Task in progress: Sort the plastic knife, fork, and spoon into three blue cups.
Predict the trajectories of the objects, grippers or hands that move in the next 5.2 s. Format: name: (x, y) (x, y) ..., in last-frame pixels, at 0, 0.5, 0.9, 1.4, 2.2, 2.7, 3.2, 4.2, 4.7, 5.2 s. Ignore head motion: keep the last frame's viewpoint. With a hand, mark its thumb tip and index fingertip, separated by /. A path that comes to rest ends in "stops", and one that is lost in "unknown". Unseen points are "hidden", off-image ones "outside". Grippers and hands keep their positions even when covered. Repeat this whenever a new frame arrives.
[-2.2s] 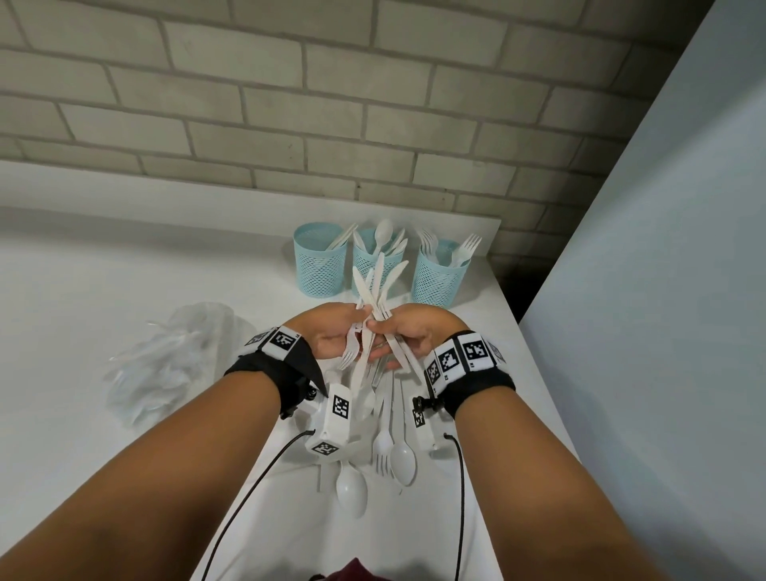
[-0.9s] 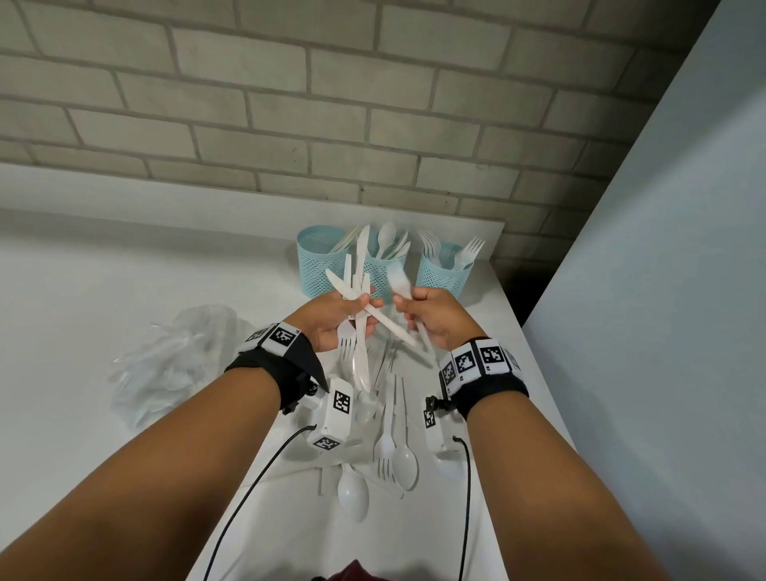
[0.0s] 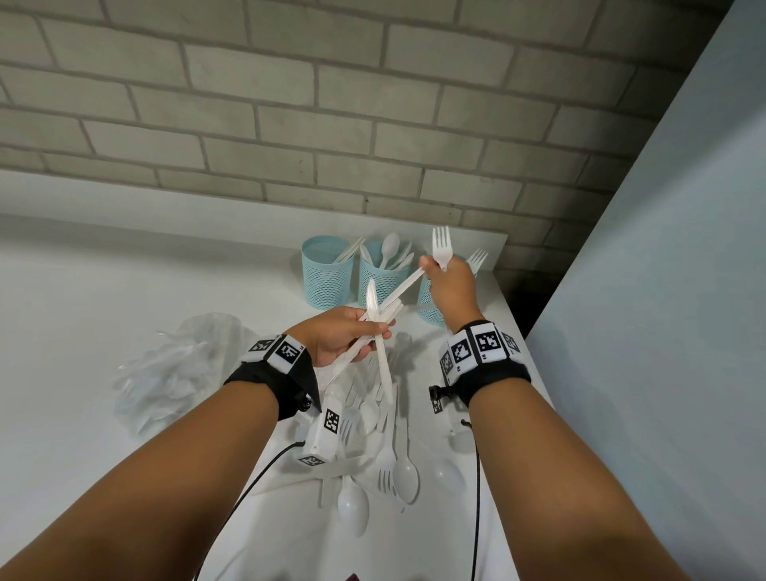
white plastic fork: (444, 264) (455, 287) (453, 318) (399, 341) (403, 330) (428, 282) (475, 233) hidden hidden hidden
white plastic fork: (399, 291) (399, 297) (396, 315) (408, 331) (405, 334) (430, 284) (473, 237) hidden hidden hidden
bunch of white plastic knives: (377, 332) (366, 329) (360, 325) (372, 325) (369, 323) (372, 324) (377, 323) (373, 318) stops
left hand: (385, 327)/(394, 326) (376, 332)/(376, 324) (360, 308)/(360, 301) (381, 316)/(388, 310) (377, 299)/(386, 309) (373, 303)/(374, 298) (382, 310)/(388, 311) (377, 310)/(383, 308) (373, 305)/(378, 304) (360, 314)/(365, 315)
right hand: (424, 255)/(421, 260) (436, 283)/(431, 288) (424, 322)/(417, 320) (389, 315)/(382, 342) (391, 292)/(382, 327) (427, 269)/(418, 279) (472, 222)/(468, 219) (372, 282)/(377, 298) (372, 276)/(375, 287) (419, 278)/(410, 284)

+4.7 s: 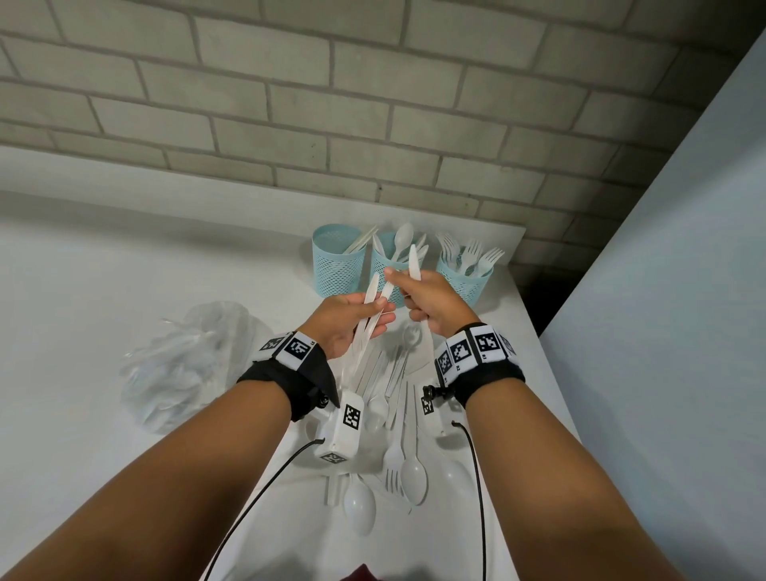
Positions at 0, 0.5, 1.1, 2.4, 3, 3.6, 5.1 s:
bunch of white plastic knives: (373, 314) (378, 311) (378, 311) (401, 261) (387, 272) (379, 192) (359, 244)
left hand: (385, 299)/(390, 298) (371, 308)/(377, 309) (357, 283)/(371, 293) (361, 295)/(379, 315) (359, 302)/(376, 309) (347, 294)/(350, 295) (375, 413)/(336, 366)
right hand: (385, 269)/(388, 281) (433, 272)/(423, 278) (390, 318)/(392, 341) (402, 242)/(390, 250) (376, 250)/(373, 249) (368, 178)/(373, 185) (426, 367)/(431, 364)

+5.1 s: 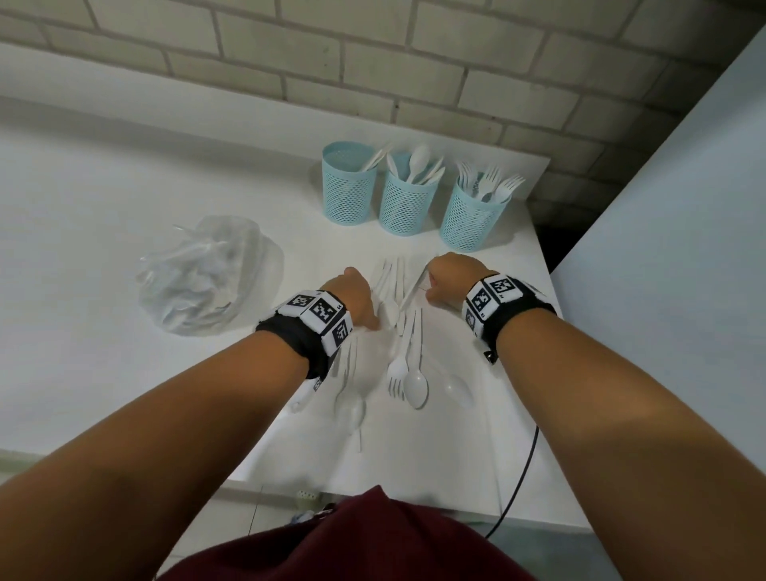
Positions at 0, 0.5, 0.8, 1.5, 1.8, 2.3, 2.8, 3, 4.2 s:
white plastic spoon: (418, 371) (418, 371) (418, 371) (424, 318) (411, 320) (412, 268) (398, 272) (399, 270) (399, 210)
white plastic spoon: hidden hidden hidden (373, 235) (375, 209) (395, 214) (398, 220) (385, 218) (381, 197)
pair of white plastic knives: hidden hidden hidden (364, 244) (368, 222) (407, 231) (402, 240) (392, 237) (391, 236)
white plastic fork: (401, 359) (401, 359) (401, 359) (412, 310) (401, 300) (405, 262) (399, 254) (397, 251) (378, 258)
white plastic spoon: (349, 401) (339, 399) (361, 368) (385, 360) stops
left hand: (381, 329)/(345, 285) (360, 355)/(340, 283) (372, 334)/(350, 296) (374, 271)/(385, 278) (385, 245)/(401, 254) (394, 254)/(408, 262) (395, 249)/(404, 262) (394, 244)/(405, 252) (396, 243)/(404, 238)
right hand: (433, 291)/(439, 288) (423, 313)/(432, 321) (391, 328)/(414, 321) (399, 267)/(393, 280) (392, 276)/(385, 279) (410, 235)/(409, 239) (403, 233)/(405, 235) (398, 227)/(405, 228) (438, 201)/(444, 212)

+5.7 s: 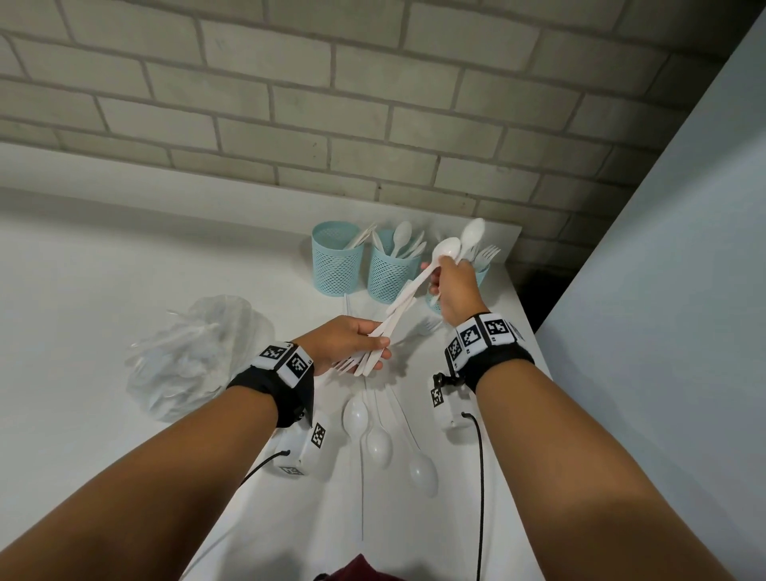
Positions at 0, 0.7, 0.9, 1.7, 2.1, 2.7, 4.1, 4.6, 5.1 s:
white plastic spoon: (467, 246) (447, 198) (449, 193) (416, 221) (405, 220) hidden hidden hidden hidden
white plastic spoon: (425, 273) (422, 217) (424, 211) (410, 227) hidden hidden hidden hidden hidden
pair of white plastic knives: (387, 326) (366, 296) (368, 292) (371, 298) (370, 296) (371, 296) (375, 287) (386, 272) (386, 290)
white plastic fork: (375, 338) (354, 313) (357, 308) (359, 312) (359, 309) (356, 312) (331, 278) (333, 277) (342, 273)
left hand: (387, 341)/(393, 338) (367, 312)/(374, 304) (369, 307)/(374, 301) (371, 313)/(376, 309) (369, 312)/(376, 305) (376, 309)/(377, 306) (343, 285)/(353, 292) (345, 286)/(352, 291) (354, 289)/(356, 295)
right hand: (442, 261)/(437, 254) (426, 201)/(418, 197) (428, 196)/(420, 191) (403, 206)/(425, 186) (400, 214)/(400, 208) (363, 263)/(365, 253) (404, 270)/(404, 264) (423, 249)/(416, 243) (397, 248)/(394, 270)

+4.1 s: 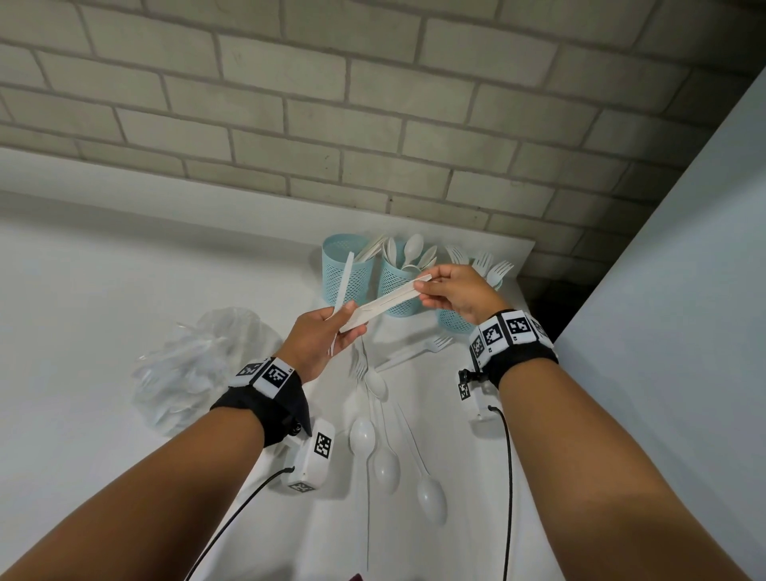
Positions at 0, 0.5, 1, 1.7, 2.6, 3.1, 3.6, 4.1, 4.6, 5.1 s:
pair of white plastic knives: (385, 302) (397, 287) (396, 305) (402, 329) (370, 215) (371, 232) (371, 249) stops
white plastic fork: (341, 294) (343, 292) (352, 288) (339, 287) (324, 284) (343, 295) (407, 319) (436, 276) (502, 250) (496, 253)
left hand: (353, 301)/(363, 307) (355, 301)/(362, 307) (364, 305)/(366, 310) (354, 296)/(360, 304) (324, 285)/(342, 294) (327, 271)/(361, 296) (350, 286)/(351, 288) (389, 300)/(383, 292) (345, 336)/(375, 321) (351, 345)/(380, 339)
right hand: (415, 285)/(415, 280) (435, 265)/(428, 259) (408, 264)/(405, 286) (374, 312)/(371, 323) (375, 202)/(373, 190) (336, 228)/(330, 232) (391, 312)/(390, 321) (426, 281)/(434, 281) (486, 253)/(494, 251) (485, 271)/(487, 269)

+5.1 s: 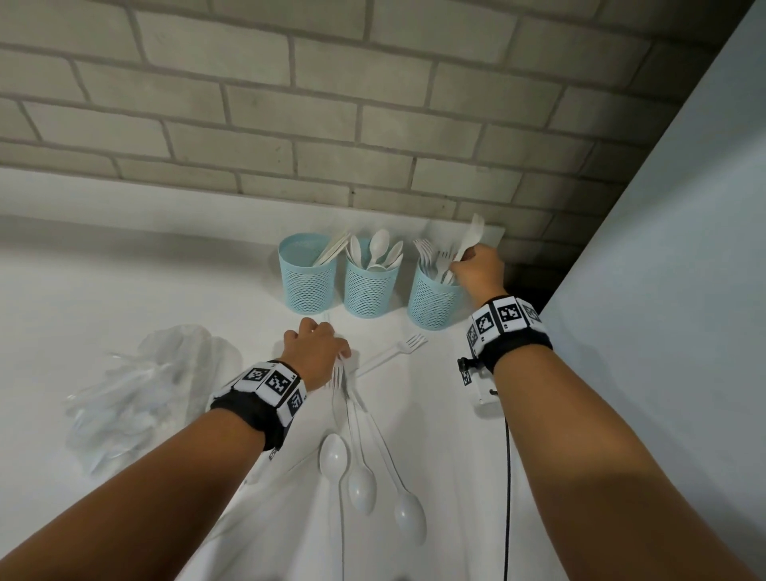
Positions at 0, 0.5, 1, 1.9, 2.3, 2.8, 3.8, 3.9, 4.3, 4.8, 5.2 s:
white plastic fork: (393, 353) (393, 353) (381, 369) (402, 371) (390, 328) (379, 307) (354, 297) (357, 297) (365, 275) (423, 231) (507, 203)
white plastic spoon: hidden hidden hidden (355, 312) (341, 308) (343, 312) (303, 296) (306, 297) (336, 292) (363, 285) (370, 269)
white plastic fork: (337, 374) (332, 377) (326, 380) (328, 332) (323, 335) (327, 338) (319, 331) (320, 329) (335, 312) (385, 260) (471, 226)
white plastic knife: hidden hidden hidden (352, 304) (333, 329) (336, 348) (328, 316) (324, 316) (336, 319) (358, 310) (368, 295)
left hand: (318, 355)/(349, 344) (316, 353)/(341, 356) (320, 358)/(335, 358) (330, 333)/(333, 335) (339, 328)/(348, 331) (343, 321)/(354, 341) (310, 304)/(334, 309) (307, 303)/(332, 309) (331, 307)/(349, 322) (359, 304)/(369, 321) (366, 289)/(384, 301)
right hand: (454, 265)/(456, 262) (427, 259)/(417, 255) (390, 367)/(383, 358) (403, 361)/(393, 364) (388, 340)/(387, 322) (362, 290)/(359, 295) (329, 312)/(334, 302) (329, 299)/(337, 289) (342, 277)/(345, 283) (412, 222)/(410, 216) (493, 205)/(500, 187)

